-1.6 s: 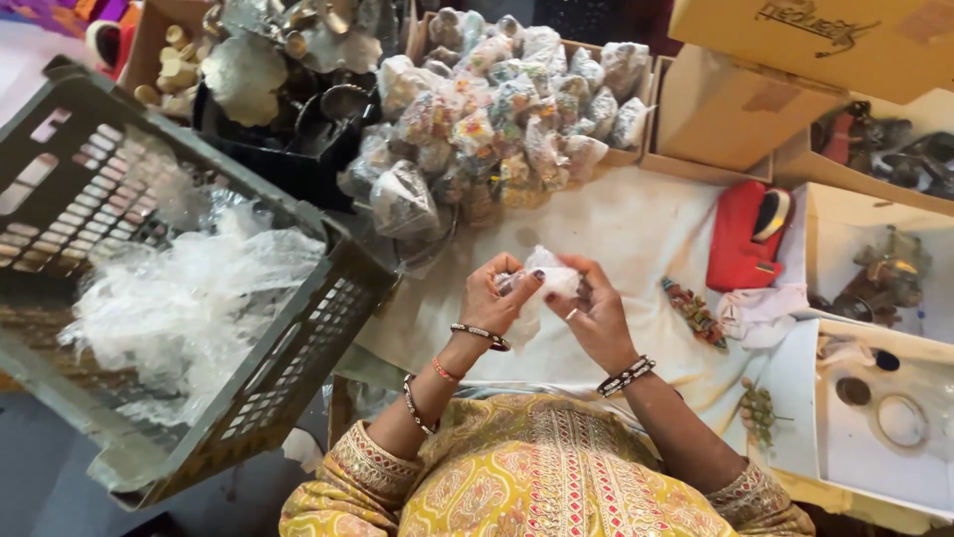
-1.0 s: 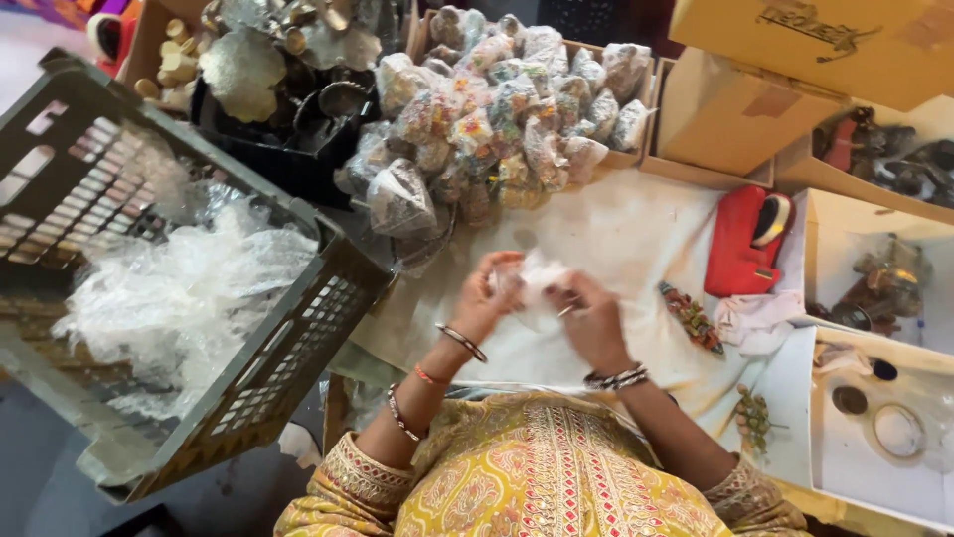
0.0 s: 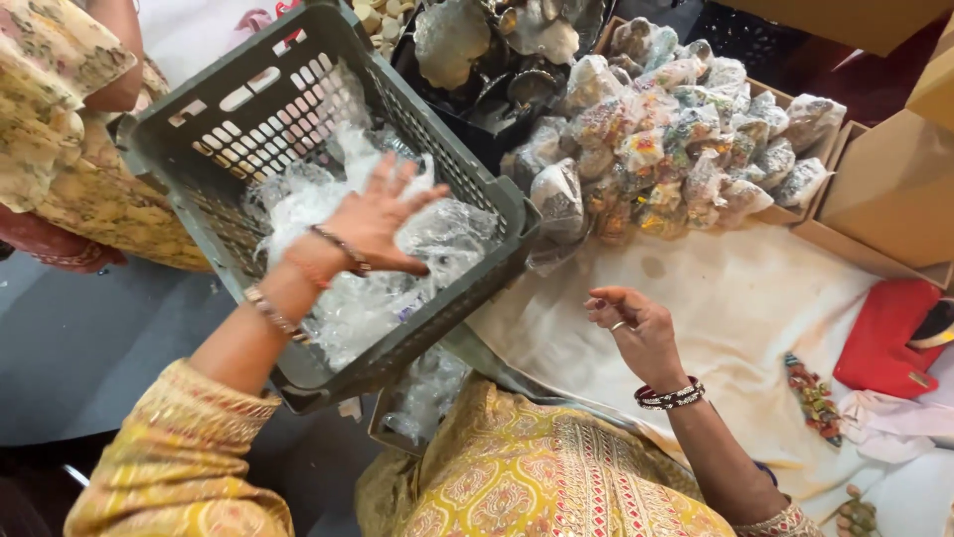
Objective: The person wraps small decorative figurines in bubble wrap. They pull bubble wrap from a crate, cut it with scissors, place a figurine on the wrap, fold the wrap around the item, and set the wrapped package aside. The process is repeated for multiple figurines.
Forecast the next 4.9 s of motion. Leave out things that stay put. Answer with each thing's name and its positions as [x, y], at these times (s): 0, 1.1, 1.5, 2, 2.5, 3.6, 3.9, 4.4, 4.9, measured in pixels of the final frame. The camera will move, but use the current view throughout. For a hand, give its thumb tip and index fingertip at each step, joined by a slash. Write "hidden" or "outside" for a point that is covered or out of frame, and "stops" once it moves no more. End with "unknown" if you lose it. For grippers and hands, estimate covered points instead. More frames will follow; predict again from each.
clear bubble wrap sheet: hidden hidden hidden [422, 176] [471, 198] [554, 228] [600, 259] [717, 324] [715, 324]
left hand: [425, 277]/[447, 190] [389, 189]/[401, 170] [345, 255]/[361, 195] [405, 167]/[402, 173] [357, 179]/[356, 144] [355, 241]/[358, 196] [489, 338]/[506, 291] [667, 331]/[700, 265] [670, 341]/[712, 271]
right hand: [604, 310]/[596, 294] [437, 346]/[438, 301] [444, 353]/[470, 315] [437, 297]/[445, 235] [509, 208]/[497, 184] [634, 211]/[613, 214] [664, 256]/[646, 264] [802, 315]/[770, 324] [757, 329]/[756, 325]

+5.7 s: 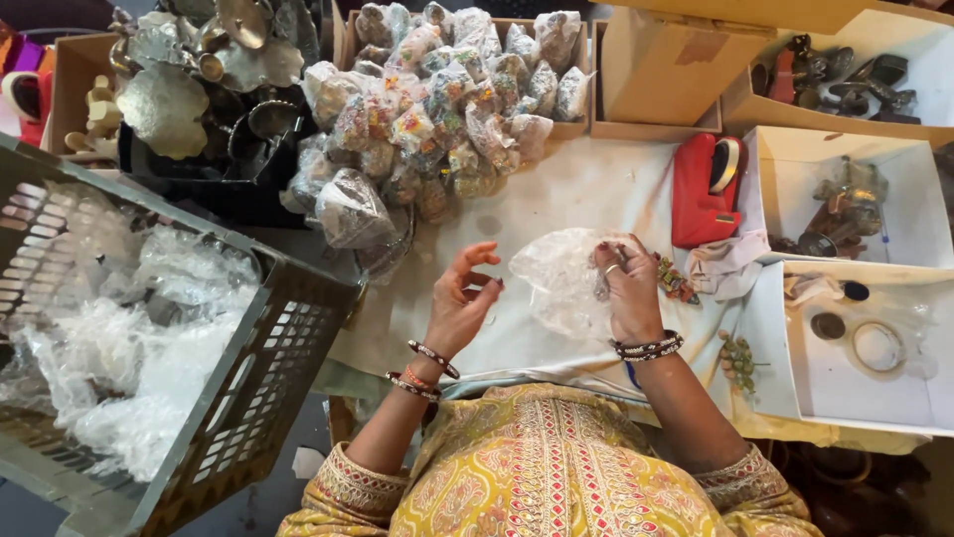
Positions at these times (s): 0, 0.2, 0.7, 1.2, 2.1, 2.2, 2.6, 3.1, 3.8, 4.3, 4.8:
clear bubble wrap sheet: [563, 279] [564, 282] [564, 277] [550, 282] [534, 303] [527, 295] [512, 285] [546, 281] [532, 310] stops
left hand: [501, 288]/[494, 242] [526, 289]/[522, 271] [504, 301]/[517, 273] [530, 296]/[526, 249] [520, 267]/[526, 271] [502, 255]/[508, 263] [457, 250]/[466, 256] [535, 285]/[536, 273] [509, 271]/[507, 259] [501, 253]/[502, 257] [517, 266]/[521, 272]
right hand: [600, 247]/[596, 245] [593, 248]/[590, 253] [610, 244]/[608, 250] [579, 260]/[579, 265] [545, 295]/[549, 275] [544, 310]/[551, 289] [576, 284]/[571, 275] [548, 289]/[550, 266] [561, 277]/[555, 272] [558, 269]/[559, 270] [558, 261]/[563, 261]

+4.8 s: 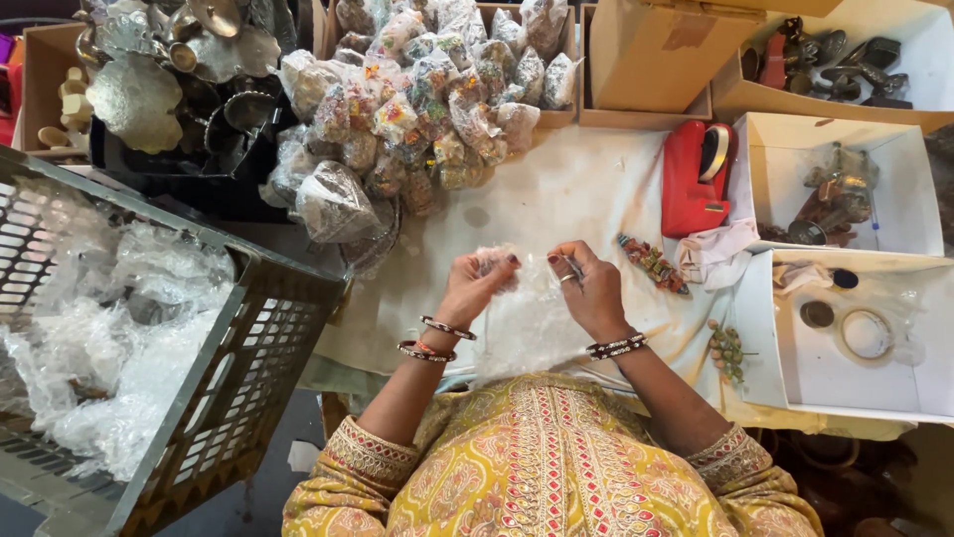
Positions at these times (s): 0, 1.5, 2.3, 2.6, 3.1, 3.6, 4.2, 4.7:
clear bubble wrap sheet: [526, 310] [538, 303] [528, 299] [526, 297] [524, 291] [532, 268] [479, 253] [500, 279]
left hand: [510, 261]/[515, 267] [501, 290]/[490, 242] [520, 273]/[517, 263] [502, 255]/[506, 257] [493, 243]/[505, 246] [498, 268]/[517, 270] [504, 282]/[508, 273] [504, 325]/[505, 294]
right hand: [551, 256]/[557, 256] [567, 252]/[566, 280] [550, 265]/[543, 263] [551, 266]/[543, 271] [553, 256]/[543, 268] [573, 238]/[565, 258] [552, 273]/[548, 260] [526, 305]/[520, 276]

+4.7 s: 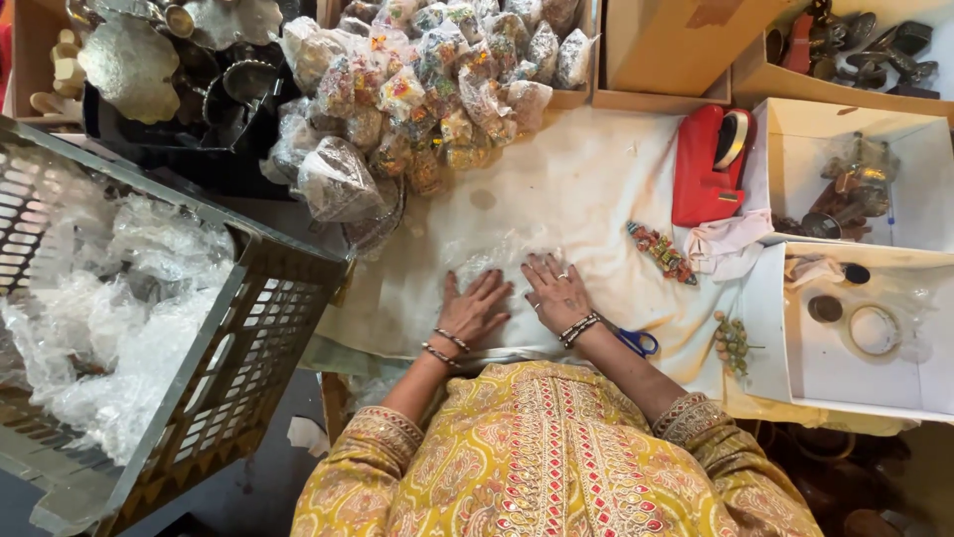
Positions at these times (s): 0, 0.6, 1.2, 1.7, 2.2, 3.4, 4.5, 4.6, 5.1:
clear bubble wrap sheet: [504, 268] [514, 271] [520, 268] [503, 263] [536, 264] [522, 284] [534, 268] stops
small colorful figurine: [654, 246] [654, 246] [654, 246] [654, 246] [654, 246] [654, 246] [654, 246] [647, 244] [556, 258]
left hand: [507, 316]/[508, 284] [501, 317]/[508, 263] [525, 319]/[504, 256] [472, 286]/[440, 251] [520, 292]/[514, 260] [498, 226]/[493, 226] [519, 323]/[529, 288] stops
right hand: [530, 295]/[524, 267] [531, 300]/[520, 268] [578, 258]/[583, 235] [535, 297]/[537, 260] [569, 273]/[568, 251] [547, 298]/[546, 261] [590, 251]/[594, 236] [625, 241]/[635, 220] [550, 269]/[559, 247]

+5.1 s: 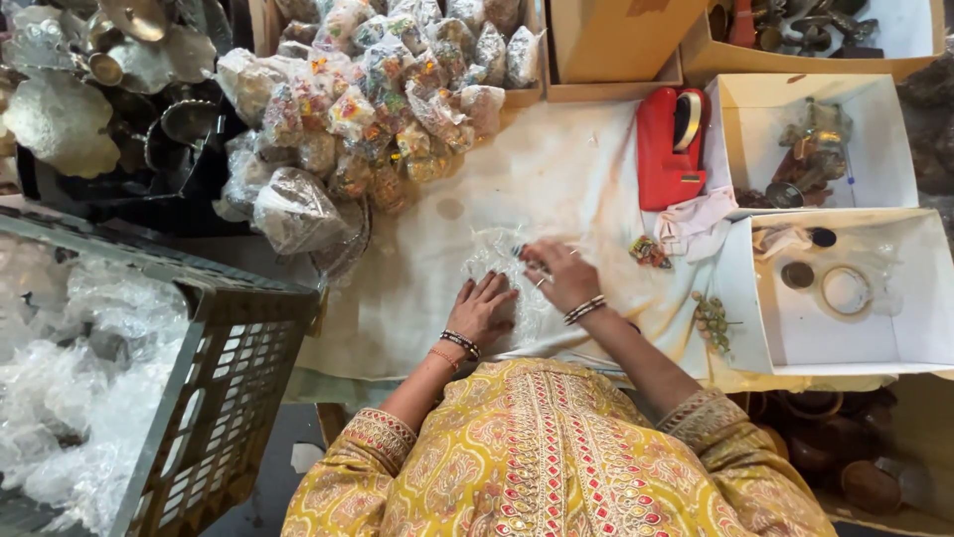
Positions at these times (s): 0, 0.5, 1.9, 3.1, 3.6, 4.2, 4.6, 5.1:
clear bubble wrap sheet: [514, 273] [514, 273] [508, 257] [509, 253] [509, 253] [523, 260] [535, 266] [529, 282]
small colorful figurine: [534, 261] [534, 256] [514, 280] [510, 272] [516, 277] [515, 283] [527, 277] [514, 280]
left hand: [508, 328]/[514, 292] [513, 331]/[520, 294] [505, 291]/[499, 272] [505, 264]/[502, 260] [512, 285]/[511, 275] [509, 240]/[507, 235] [522, 286]/[520, 280] [512, 312]/[527, 292]
right hand: [530, 271]/[536, 248] [533, 269]/[531, 251] [523, 274]/[526, 268] [514, 285]/[513, 275] [525, 285]/[519, 267] [531, 285]/[517, 271] [536, 280]/[549, 234] [542, 290]/[534, 281]

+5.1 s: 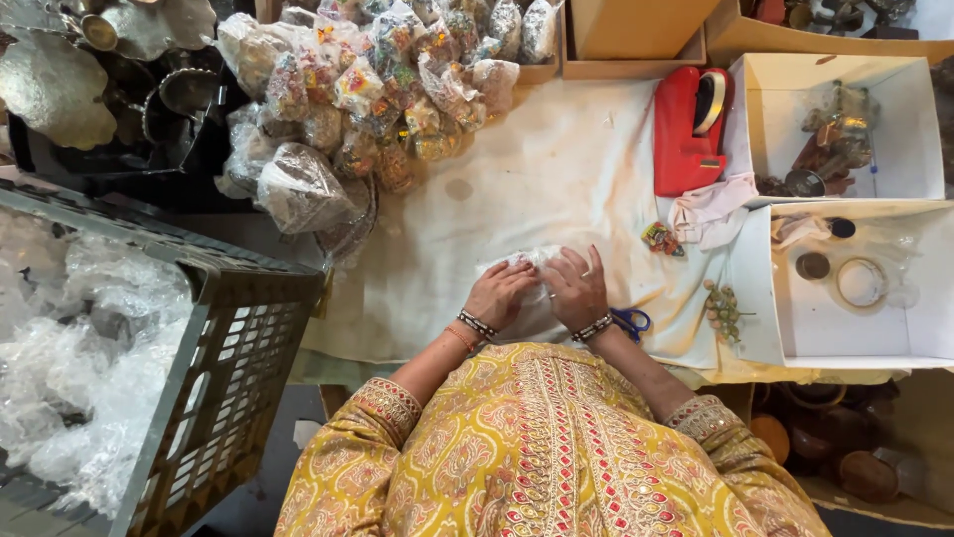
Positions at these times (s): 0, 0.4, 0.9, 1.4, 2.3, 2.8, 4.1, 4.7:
clear bubble wrap sheet: [537, 268] [547, 275] [546, 273] [533, 274] [517, 258] [509, 249] [496, 250] [510, 249]
small colorful figurine: [523, 265] [523, 265] [521, 266] [522, 268] [511, 251] [507, 250] [495, 248] [507, 251]
left hand: [518, 298]/[535, 279] [519, 300]/[533, 293] [520, 309]/[526, 301] [516, 319]/[526, 309] [500, 274]/[506, 261] [516, 272]/[515, 250] [497, 251]/[504, 255] [510, 273]/[518, 267]
right hand: [550, 277]/[542, 267] [569, 288]/[569, 283] [607, 268]/[614, 255] [544, 280]/[527, 264] [531, 267]/[516, 254] [535, 251]/[528, 247] [513, 279]/[508, 266] [516, 269]/[530, 262]

